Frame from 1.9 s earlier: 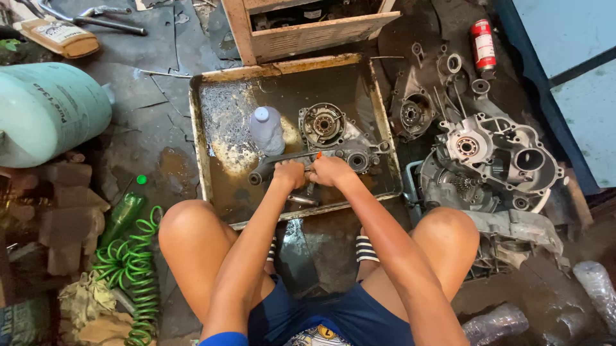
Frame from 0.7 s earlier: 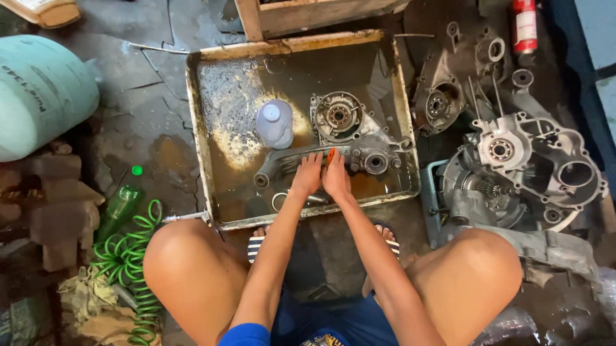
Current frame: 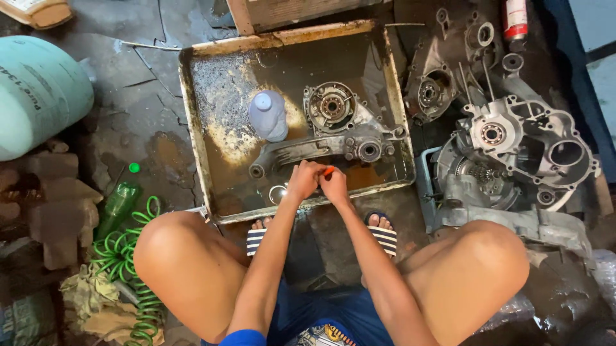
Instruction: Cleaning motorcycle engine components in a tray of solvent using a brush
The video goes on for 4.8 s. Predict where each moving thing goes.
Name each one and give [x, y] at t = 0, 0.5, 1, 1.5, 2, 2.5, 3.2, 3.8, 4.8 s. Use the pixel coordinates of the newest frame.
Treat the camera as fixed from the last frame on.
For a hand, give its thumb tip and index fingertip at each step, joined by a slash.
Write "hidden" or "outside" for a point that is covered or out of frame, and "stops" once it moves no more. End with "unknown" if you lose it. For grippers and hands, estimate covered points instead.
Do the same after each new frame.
orange-handled brush: [328, 172] [334, 188] [333, 188] [325, 190] [314, 169] [306, 163] [303, 170] [294, 164] [300, 173]
left hand: [315, 174]/[327, 170] [276, 165]/[276, 157] [270, 162]/[266, 161] [269, 154]/[267, 154] [261, 149]/[262, 154] [256, 150]/[266, 153] [234, 148]/[258, 145] [239, 147]/[255, 148] [241, 144]/[256, 151]
right hand: [321, 171]/[325, 170] [330, 186]/[328, 182] [328, 186]/[326, 182] [320, 187]/[317, 184] [314, 165]/[309, 160] [305, 159]/[299, 156] [306, 168]/[301, 164] [296, 162]/[290, 158] [305, 172]/[299, 170]

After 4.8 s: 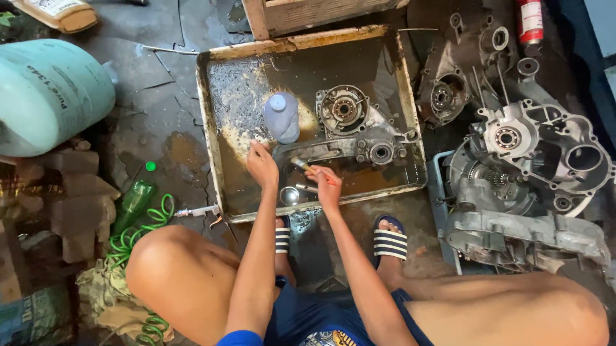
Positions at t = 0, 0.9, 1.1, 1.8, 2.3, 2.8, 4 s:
orange-handled brush: [312, 171] [314, 175] [335, 175] [334, 173] [324, 175] [337, 175] [326, 180]
right hand: [317, 170]/[311, 168] [317, 175]/[312, 172] [332, 167]/[329, 168] [330, 164]/[329, 159] [320, 169]/[319, 162] [334, 168]/[334, 161] [322, 179]/[321, 171]

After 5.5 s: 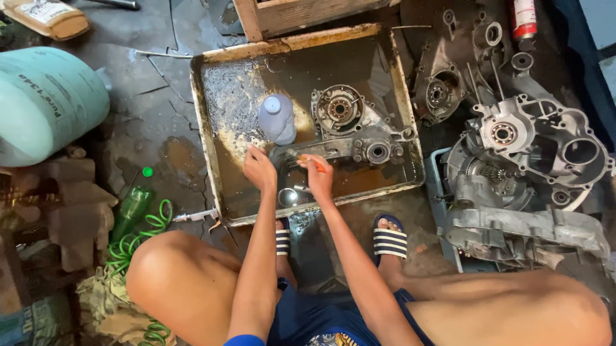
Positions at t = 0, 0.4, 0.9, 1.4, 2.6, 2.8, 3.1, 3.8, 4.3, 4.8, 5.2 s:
orange-handled brush: [309, 162] [304, 154] [298, 153] [299, 153] [302, 166] [303, 168] [305, 173] [315, 176] [338, 192] [320, 180] [301, 172]
left hand: [251, 146]/[264, 152] [249, 147]/[264, 153] [246, 151]/[254, 154] [244, 152]/[256, 153] [245, 151]/[255, 153] [244, 151]/[256, 152] [256, 145]/[256, 150] [263, 170]/[253, 164] [276, 166]/[261, 159] [274, 171]/[261, 163] [274, 173]/[264, 165]
right hand: [306, 161]/[300, 156] [303, 151]/[296, 149] [300, 145]/[292, 148] [302, 144]/[293, 149] [310, 157]/[298, 161] [310, 162]/[300, 164] [308, 169]/[302, 169] [315, 174]/[312, 169] [335, 186]/[336, 182] [322, 181]/[319, 173] [304, 170]/[298, 166]

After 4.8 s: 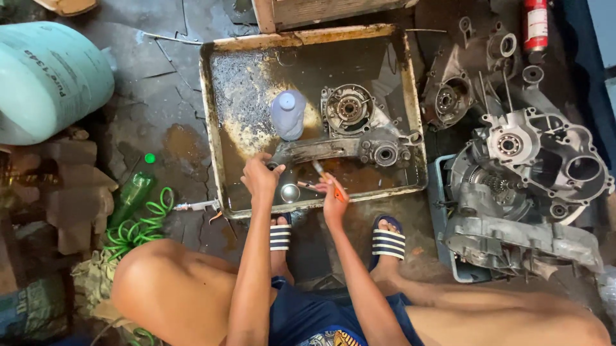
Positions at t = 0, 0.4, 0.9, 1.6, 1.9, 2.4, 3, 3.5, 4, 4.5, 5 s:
orange-handled brush: [327, 180] [309, 171] [311, 172] [322, 174] [314, 179] [308, 181] [308, 185] [308, 185] [308, 185] [305, 187] [315, 168]
right hand: [329, 181]/[327, 173] [312, 169]/[306, 164] [311, 169]/[305, 164] [325, 171]/[320, 166] [317, 176]/[310, 172] [312, 180]/[305, 175] [310, 183]/[304, 178] [311, 182]/[305, 177] [312, 184]/[306, 178] [307, 186]/[300, 180] [321, 168]/[313, 162]

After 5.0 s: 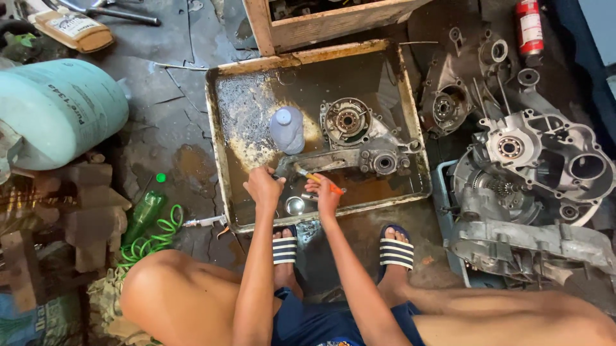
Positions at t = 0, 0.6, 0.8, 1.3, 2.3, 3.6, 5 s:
orange-handled brush: [316, 179] [328, 173] [326, 177] [338, 178] [340, 163] stops
right hand: [322, 178]/[314, 174] [327, 171]/[324, 164] [322, 172]/[318, 168] [336, 171]/[338, 164] [335, 155]/[334, 151] [344, 159]/[346, 153] [338, 155]/[338, 151]

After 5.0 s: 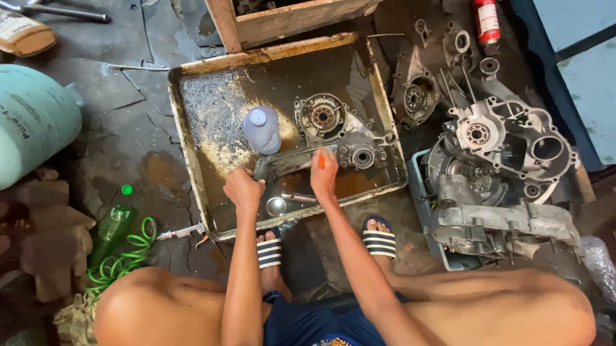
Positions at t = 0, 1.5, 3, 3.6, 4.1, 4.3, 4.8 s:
orange-handled brush: [321, 159] [321, 156] [326, 146] [317, 155] [317, 163] [320, 161] [326, 188]
right hand: [316, 152]/[316, 148] [318, 153]/[322, 147] [326, 141]/[323, 148] [311, 150]/[308, 146] [311, 156]/[310, 149] [316, 153]/[315, 148] [324, 186]/[323, 176]

